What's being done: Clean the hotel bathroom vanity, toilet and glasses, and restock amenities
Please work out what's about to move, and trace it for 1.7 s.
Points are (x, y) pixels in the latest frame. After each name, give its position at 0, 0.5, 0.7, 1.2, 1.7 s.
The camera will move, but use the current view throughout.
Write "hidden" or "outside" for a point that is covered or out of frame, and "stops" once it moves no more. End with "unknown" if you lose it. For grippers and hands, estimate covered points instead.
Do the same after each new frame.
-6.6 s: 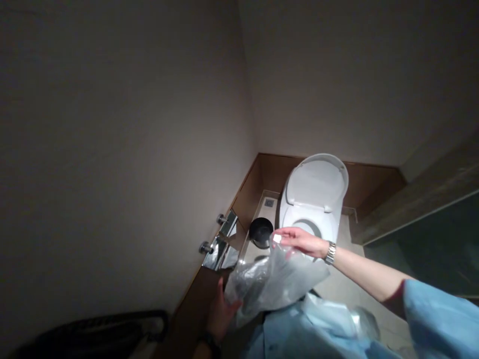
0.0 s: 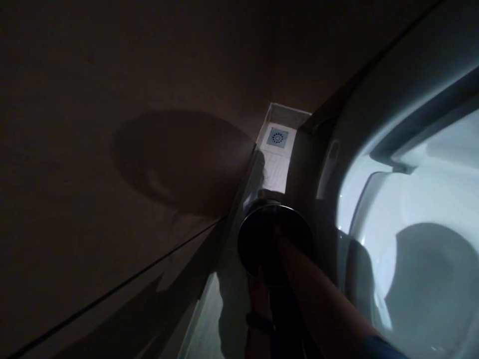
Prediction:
round black trash bin: hidden (275, 212) (279, 200) (307, 124) (307, 124)

